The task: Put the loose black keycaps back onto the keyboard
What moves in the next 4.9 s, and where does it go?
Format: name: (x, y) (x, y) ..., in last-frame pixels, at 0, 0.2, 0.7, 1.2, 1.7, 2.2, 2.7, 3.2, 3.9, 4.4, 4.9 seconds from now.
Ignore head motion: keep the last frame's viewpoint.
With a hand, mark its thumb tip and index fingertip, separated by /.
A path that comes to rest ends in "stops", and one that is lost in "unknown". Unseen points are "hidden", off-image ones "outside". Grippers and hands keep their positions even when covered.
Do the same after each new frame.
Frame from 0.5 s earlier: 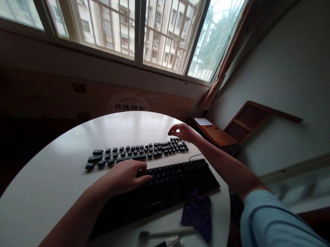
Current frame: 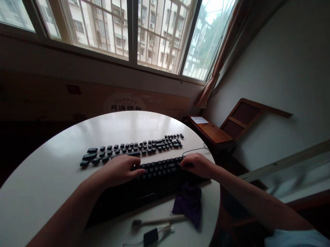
small black keycap: (167, 137) (167, 137) (167, 137) (167, 137) (165, 135) (187, 156) (184, 164) (183, 165) hidden hidden hidden
small black keycap: (170, 137) (170, 137) (170, 137) (170, 137) (170, 137) (170, 137) (170, 137) (170, 137) (170, 137) (167, 135) (190, 146)
right hand: (184, 167)/(182, 169) (184, 168)/(181, 169) (184, 169)/(184, 174) (171, 135)/(169, 134) (165, 135)/(164, 134) (188, 157)/(186, 157) (185, 168)/(183, 166) (183, 167)/(186, 171) (173, 136)/(172, 136) (169, 135)/(167, 135) (192, 147)/(189, 147)

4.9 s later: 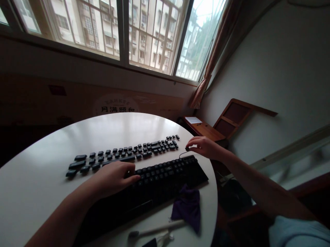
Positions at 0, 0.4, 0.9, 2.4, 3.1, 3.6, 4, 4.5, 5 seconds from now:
small black keycap: (187, 149) (188, 165) (185, 166) hidden hidden hidden hidden hidden hidden
small black keycap: (168, 138) (168, 138) (168, 138) (191, 159) (190, 164) (189, 165) hidden hidden hidden
small black keycap: (174, 137) (174, 137) (174, 137) (174, 137) (174, 137) (174, 137) (174, 137) (178, 141) (195, 164)
right hand: (189, 149)/(186, 150) (190, 168)/(186, 167) (188, 170)/(184, 171) (193, 164)/(188, 160) (191, 168)/(189, 169) (191, 165)/(188, 164) (174, 137)/(172, 136) (179, 144)/(178, 142) (194, 167)/(193, 168)

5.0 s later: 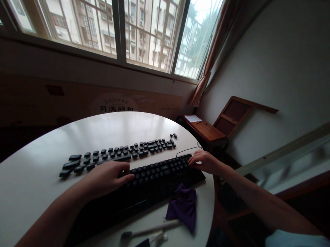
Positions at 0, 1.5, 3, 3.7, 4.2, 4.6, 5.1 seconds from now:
long black keycap: (175, 136) (175, 136) (175, 136) (197, 153) (198, 164) (196, 165) hidden
left hand: (134, 176)/(124, 180) (133, 176)/(123, 181) (133, 176)/(124, 180) (134, 176)/(124, 180) (134, 176)/(124, 179) (133, 176)/(124, 180) (114, 160)/(107, 166)
right hand: (191, 166)/(190, 167) (178, 139)/(176, 138) (178, 133)/(178, 134) (197, 153)/(195, 150) (198, 164)/(196, 161) (197, 166)/(194, 164) (199, 174)/(196, 166)

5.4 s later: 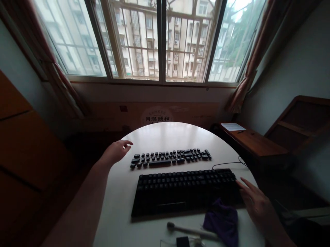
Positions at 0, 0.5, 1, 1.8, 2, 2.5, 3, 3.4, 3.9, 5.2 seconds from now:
wide black keycap: (137, 156) (135, 155) (138, 169) (141, 195) (140, 195) hidden hidden hidden hidden hidden
small black keycap: (143, 155) (143, 155) (143, 155) (143, 155) (143, 155) (143, 156) (141, 171) (144, 194) (146, 195) hidden
small black keycap: (147, 154) (147, 154) (147, 154) (147, 154) (147, 154) (147, 154) (147, 154) (147, 154) (147, 154) (151, 195)
left hand: (132, 147)/(132, 146) (139, 156)/(138, 156) (136, 170)/(139, 168) (137, 197)/(143, 196) (137, 199)/(142, 199) (136, 199)/(139, 204) (134, 199)/(140, 198) (132, 198)/(138, 195) stops
right hand: (242, 193)/(237, 182) (253, 195)/(251, 183) unknown

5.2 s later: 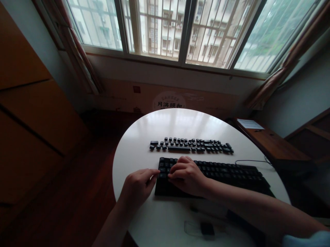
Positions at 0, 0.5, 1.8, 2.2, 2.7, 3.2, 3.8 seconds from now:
small black keycap: (170, 139) (170, 139) (176, 176) (174, 175) hidden hidden hidden
small black keycap: (171, 139) (171, 139) (171, 139) (171, 139) (171, 139) (170, 138) (179, 173)
left hand: (155, 175)/(160, 173) (157, 178)/(163, 176) (163, 184)/(172, 180) (163, 184)/(170, 180) (162, 184)/(169, 180) (163, 183)/(169, 176) (161, 179)/(167, 178)
right hand: (170, 179)/(170, 180) (173, 180)/(171, 179) (177, 181)/(175, 180) (174, 179)/(174, 181) (174, 166)/(174, 166) (171, 139)/(169, 138) (181, 179)/(179, 176)

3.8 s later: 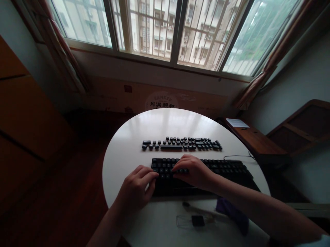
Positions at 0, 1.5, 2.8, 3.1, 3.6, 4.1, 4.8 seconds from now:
small black keycap: (168, 139) (172, 176) hidden hidden hidden hidden hidden
small black keycap: (171, 139) (171, 139) (180, 174) (178, 174) (181, 174) (178, 175) hidden
right hand: (173, 177)/(171, 174) (174, 181)/(173, 180) (180, 179)/(180, 178) (176, 179)/(177, 179) (179, 178)/(179, 178) (178, 179)/(177, 182) (178, 142)/(175, 141)

